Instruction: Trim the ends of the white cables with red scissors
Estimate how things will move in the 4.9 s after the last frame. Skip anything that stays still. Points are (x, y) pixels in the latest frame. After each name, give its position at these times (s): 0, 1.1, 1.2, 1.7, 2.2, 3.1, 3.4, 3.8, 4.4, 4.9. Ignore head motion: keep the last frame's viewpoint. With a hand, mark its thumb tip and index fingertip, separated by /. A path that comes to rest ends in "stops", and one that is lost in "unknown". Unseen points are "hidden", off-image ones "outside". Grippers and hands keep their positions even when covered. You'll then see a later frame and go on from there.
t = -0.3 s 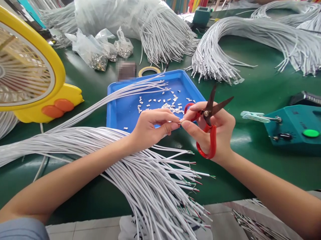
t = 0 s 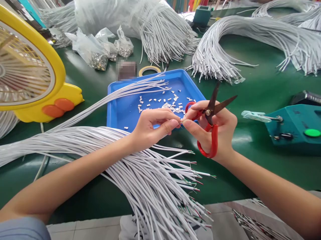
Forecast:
red-handled scissors: (209, 118) (200, 117) (200, 117) (201, 116) (192, 120) (199, 118) (195, 117) (195, 118) (207, 117) (207, 115)
white cable: (181, 123) (175, 133) (176, 133) (175, 133) (173, 136) (174, 135) (174, 134) (174, 135) (177, 135) (178, 122)
left hand: (181, 123)/(185, 130) (179, 124)/(177, 129) (179, 122)/(177, 128) (178, 129)/(176, 129) (174, 130)/(175, 132) (176, 128)/(177, 131) (175, 129)/(177, 131) (172, 128)/(176, 131) (183, 128)/(184, 134) (189, 131)/(179, 127)
right hand: (181, 122)/(191, 109) (175, 125)/(183, 110) (175, 125)/(184, 109) (175, 125)/(184, 109) (176, 125)/(177, 115) (175, 129)/(181, 112) (176, 125)/(179, 112) (176, 125)/(179, 112) (180, 126)/(186, 110) (180, 121)/(189, 106)

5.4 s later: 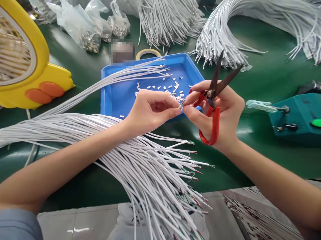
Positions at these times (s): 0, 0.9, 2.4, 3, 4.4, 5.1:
red-handled scissors: (211, 101) (205, 101) (201, 102) (202, 99) (231, 78) (236, 82)
white cable: (181, 108) (182, 110) (178, 109) (179, 108) (201, 131) (228, 222)
left hand: (183, 112)/(181, 114) (183, 116)/(182, 120) (179, 111)/(176, 117) (179, 108)/(174, 114) (207, 136)/(191, 140) (218, 221)/(215, 230)
right hand: (184, 106)/(191, 90) (183, 110)/(187, 95) (180, 106)/(184, 97) (182, 109)/(185, 96) (201, 79)/(215, 68) (226, 64)/(224, 64)

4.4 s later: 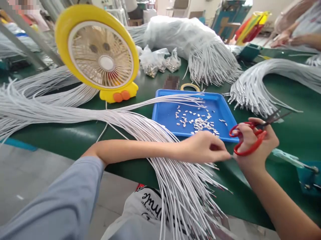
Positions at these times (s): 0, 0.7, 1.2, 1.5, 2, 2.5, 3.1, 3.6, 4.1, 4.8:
red-handled scissors: (258, 130) (262, 133) (273, 143) (273, 143) (277, 144) (279, 139) (257, 136) (246, 134) (243, 134) (238, 135)
white cable: (232, 157) (244, 221) hidden hidden hidden hidden hidden hidden hidden hidden
white cable: hidden hidden hidden (175, 97) (180, 80) (238, 170) (195, 137) (202, 141) (202, 143) (199, 136)
left hand: (237, 161)/(222, 161) (237, 218)/(233, 226) (170, 93)/(176, 94) (164, 98)/(166, 96) (175, 87)/(172, 85) (232, 168)/(226, 168) (228, 128)/(217, 133) (225, 140)/(217, 139) (221, 139)/(216, 140) (216, 131)/(216, 132)
right hand: (234, 123)/(247, 120) (255, 118)/(254, 117) (269, 131)/(267, 129) (266, 130)/(265, 128) (261, 132)/(266, 132) (260, 135)/(271, 130) (241, 129)/(253, 123) (223, 132)/(235, 121) (220, 134)/(230, 125) (219, 134)/(227, 128)

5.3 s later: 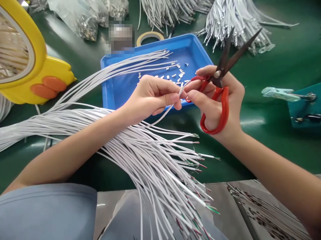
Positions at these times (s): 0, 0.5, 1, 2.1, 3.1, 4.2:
red-handled scissors: (217, 81) (221, 77) (215, 79) (214, 81) (197, 94) (189, 98)
white cable: (167, 112) (165, 115) (166, 118) (162, 118) (159, 109) (157, 114)
left hand: (182, 97)/(187, 100) (183, 100)/(185, 103) (185, 110)/(189, 112) (183, 101)/(185, 101) (174, 87)/(180, 92) (175, 94)/(178, 100)
right hand: (188, 89)/(194, 75) (185, 93)/(198, 71) (184, 94)/(192, 76) (183, 93)/(194, 75) (183, 94)/(183, 84) (182, 101)/(175, 93)

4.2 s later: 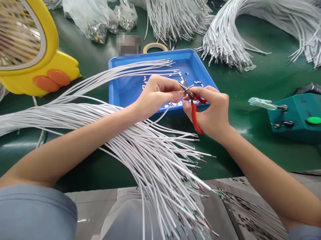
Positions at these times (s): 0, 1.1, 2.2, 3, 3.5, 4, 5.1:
red-handled scissors: (193, 101) (226, 84) (224, 86) (229, 91) (228, 98) (229, 94) (227, 82)
white cable: (166, 111) (170, 114) (171, 115) (175, 115) (175, 115) (191, 101) (172, 114)
left hand: (183, 95)/(186, 100) (188, 99)/(190, 104) (194, 105)/(190, 104) (193, 109)/(196, 109) (195, 110)/(196, 112) (192, 106)/(188, 105) (194, 100)/(192, 99)
right hand: (186, 103)/(181, 95) (196, 94)/(205, 81) (193, 94)/(202, 83) (197, 99)/(202, 88) (197, 100)/(204, 89) (197, 102)/(209, 87) (205, 82)/(214, 71)

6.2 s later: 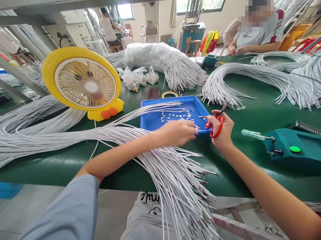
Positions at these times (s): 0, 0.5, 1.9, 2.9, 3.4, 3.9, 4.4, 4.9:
red-handled scissors: (219, 118) (218, 119) (211, 124) (210, 125) (211, 124) (199, 130) stops
white cable: hidden (164, 106) (182, 138) (181, 140) (181, 139) (174, 137) stops
left hand: (192, 137)/(191, 138) (159, 106)/(157, 103) (200, 132)/(193, 133) (197, 133)/(195, 134) (197, 132)/(195, 135) (189, 123)/(189, 127) (195, 126)/(191, 129) (193, 124)/(189, 128)
right hand: (206, 117)/(211, 113) (207, 118)/(211, 114) (196, 127)/(201, 121) (196, 128)/(201, 122) (196, 126)/(200, 122) (192, 130)/(191, 126) (191, 133)/(188, 128) (191, 132)/(188, 129)

